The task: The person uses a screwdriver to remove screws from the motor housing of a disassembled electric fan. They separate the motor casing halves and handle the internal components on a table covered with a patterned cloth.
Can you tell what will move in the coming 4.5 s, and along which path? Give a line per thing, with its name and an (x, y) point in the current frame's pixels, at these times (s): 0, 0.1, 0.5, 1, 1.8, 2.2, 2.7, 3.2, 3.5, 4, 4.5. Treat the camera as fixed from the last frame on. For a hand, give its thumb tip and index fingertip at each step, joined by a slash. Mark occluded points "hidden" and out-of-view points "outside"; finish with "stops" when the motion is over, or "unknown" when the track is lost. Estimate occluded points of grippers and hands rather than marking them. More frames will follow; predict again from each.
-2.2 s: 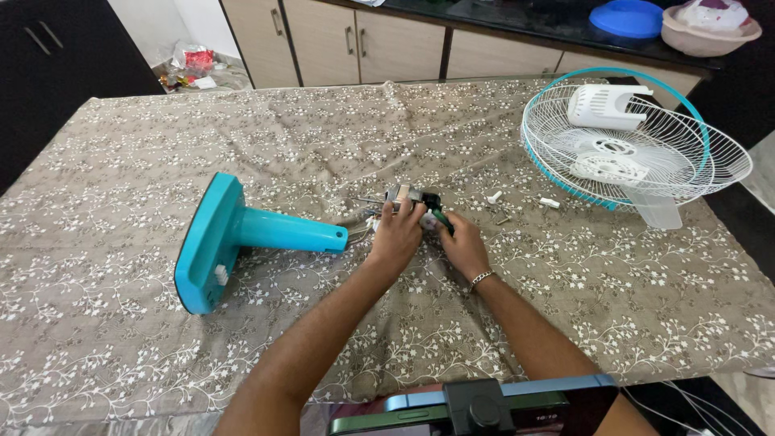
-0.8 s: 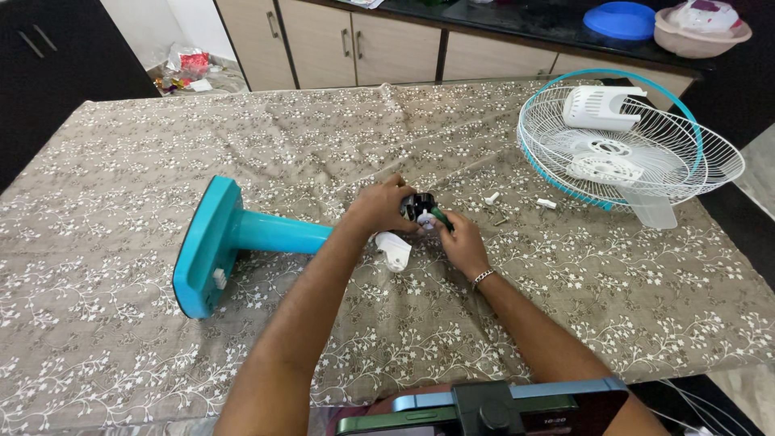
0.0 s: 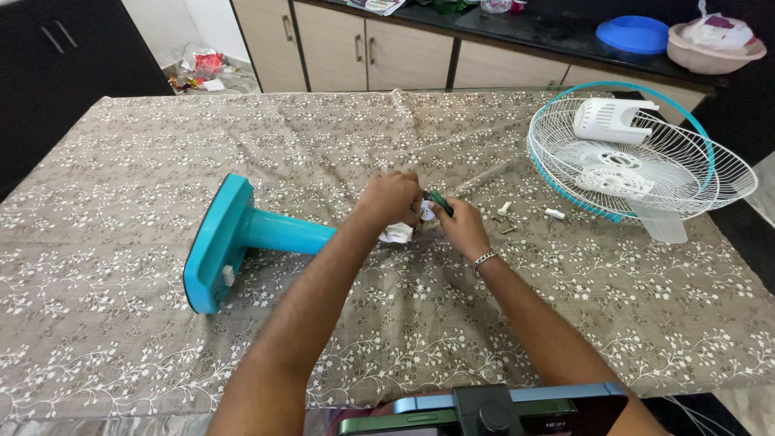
green-handled screwdriver: (441, 202) (441, 203) (441, 202) (438, 200) (437, 196) (434, 197) (437, 198) (435, 199) (437, 200) (436, 204) (458, 204)
left hand: (412, 226)/(409, 213) (411, 223)/(411, 212) (414, 225)/(416, 212) (415, 225)/(417, 215) (412, 230)/(413, 199) (415, 230)/(421, 221) (413, 222)/(408, 208) (415, 226)/(417, 214) (412, 226)/(410, 191) (417, 234)/(428, 194) (418, 232)/(427, 196)
right hand: (431, 204)/(434, 212) (431, 204)/(435, 213) (430, 203)/(437, 210) (429, 202)/(437, 201) (433, 202)/(436, 204) (432, 203)/(440, 204) (430, 204)/(439, 211) (428, 205)/(434, 206) (430, 206)/(433, 202) (428, 210)/(435, 214) (450, 212)/(443, 212)

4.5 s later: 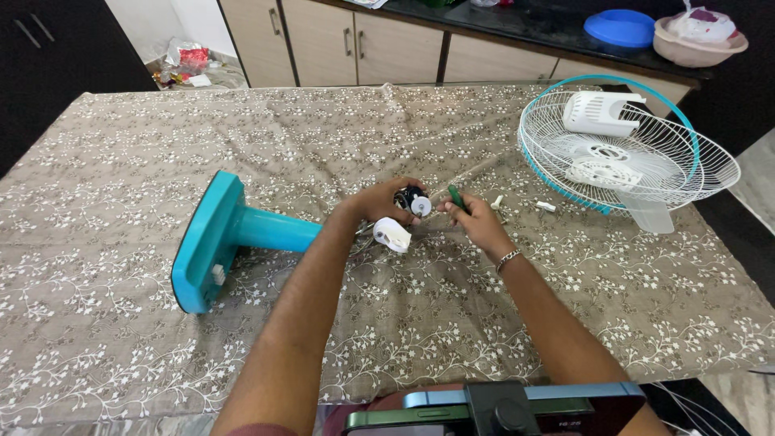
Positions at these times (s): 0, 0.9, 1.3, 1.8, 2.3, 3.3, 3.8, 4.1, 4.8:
green-handled screwdriver: (455, 197) (448, 214) (449, 213) (437, 215) (438, 217) (445, 211) (438, 211) stops
right hand: (447, 206)/(440, 205) (437, 220)/(430, 217) (436, 222)/(431, 222) (427, 224)/(418, 228) (426, 220)/(419, 226) (428, 217)/(424, 215) (425, 215)/(426, 214) (426, 213)/(429, 208) (425, 215)/(429, 217)

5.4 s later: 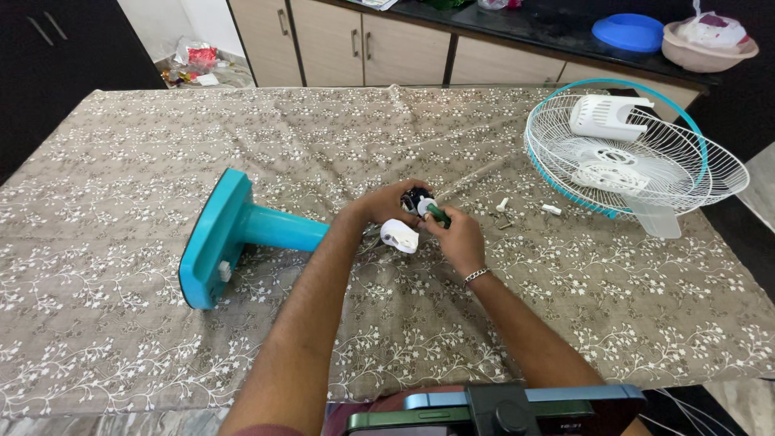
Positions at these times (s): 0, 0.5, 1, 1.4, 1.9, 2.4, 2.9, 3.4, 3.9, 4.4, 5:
green-handled screwdriver: (437, 214) (439, 214) (458, 205) (471, 207) (459, 213) (451, 213) (448, 212) (446, 213) hidden hidden hidden
right hand: (426, 217)/(435, 217) (427, 216)/(434, 218) (450, 208)/(446, 206) (455, 210)/(453, 211) (441, 215)/(444, 210) (435, 215)/(442, 209) (430, 214)/(441, 208) (430, 214)/(435, 204) (418, 233)/(419, 216) (425, 230)/(421, 215) (426, 229)/(417, 219)

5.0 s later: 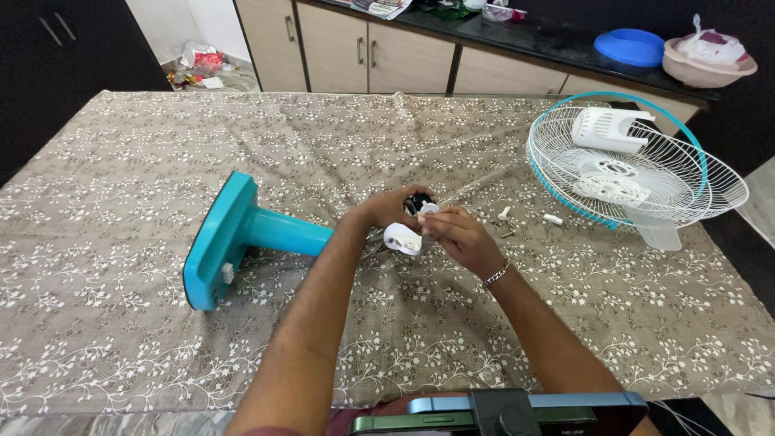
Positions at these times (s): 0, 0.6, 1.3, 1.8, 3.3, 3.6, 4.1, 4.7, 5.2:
right hand: (429, 235)/(421, 224) (428, 238)/(422, 231) (431, 224)/(436, 218) (430, 222)/(433, 217) (433, 226)/(430, 211) (433, 228)/(435, 216) stops

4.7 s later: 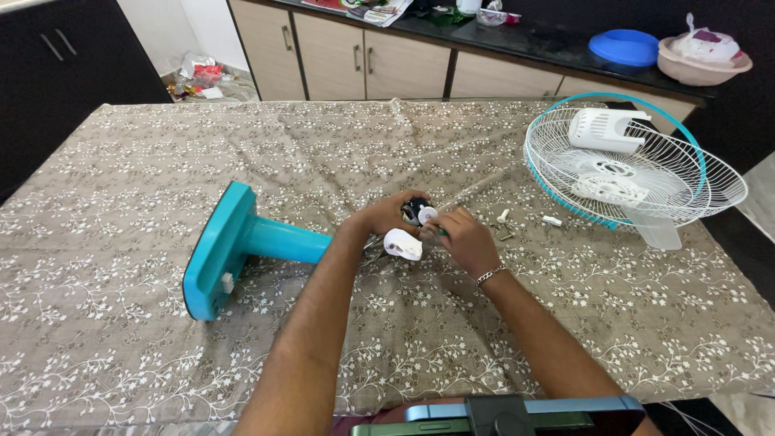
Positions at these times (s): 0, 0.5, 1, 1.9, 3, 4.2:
green-handled screwdriver: (441, 230) (441, 229) (441, 231) (442, 228) (447, 230) (469, 215)
right hand: (431, 231)/(432, 221) (429, 229)/(433, 220) (432, 230)/(431, 221) (430, 228)/(434, 222) (433, 229)/(432, 220) (456, 216)/(453, 214)

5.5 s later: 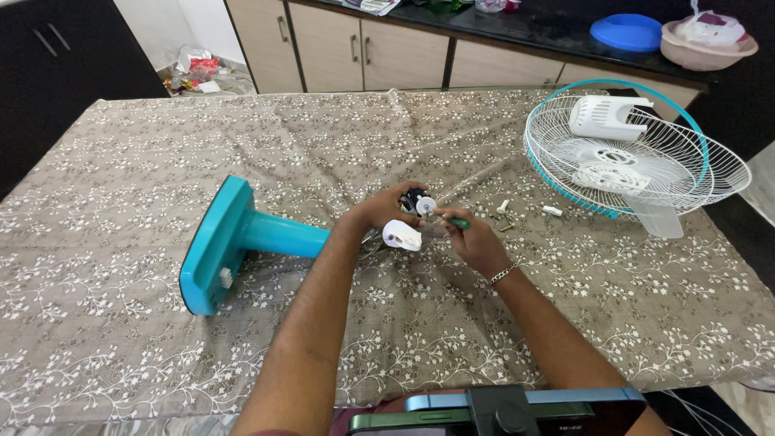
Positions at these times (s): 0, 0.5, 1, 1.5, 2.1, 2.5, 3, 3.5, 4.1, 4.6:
right hand: (447, 226)/(448, 214) (442, 226)/(445, 216) (436, 225)/(438, 210) (434, 226)/(427, 218) (433, 222)/(427, 216) (435, 224)/(425, 217) (438, 221)/(424, 204) (431, 229)/(423, 219) stops

